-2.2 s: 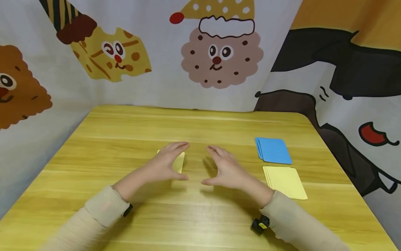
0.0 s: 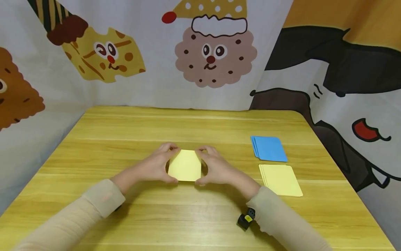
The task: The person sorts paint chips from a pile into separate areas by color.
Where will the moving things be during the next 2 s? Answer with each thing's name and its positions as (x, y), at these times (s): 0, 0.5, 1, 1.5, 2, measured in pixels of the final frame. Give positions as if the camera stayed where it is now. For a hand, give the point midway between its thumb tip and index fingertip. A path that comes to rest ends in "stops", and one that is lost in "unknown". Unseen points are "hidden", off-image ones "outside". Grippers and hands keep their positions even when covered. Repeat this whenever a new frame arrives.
yellow square paint chip: (185, 165) (218, 169) (252, 175) (278, 179) (284, 179)
left hand: (180, 166) (212, 169) (245, 175) (271, 180) (279, 182)
right hand: (196, 167) (228, 170) (262, 178) (288, 181) (294, 181)

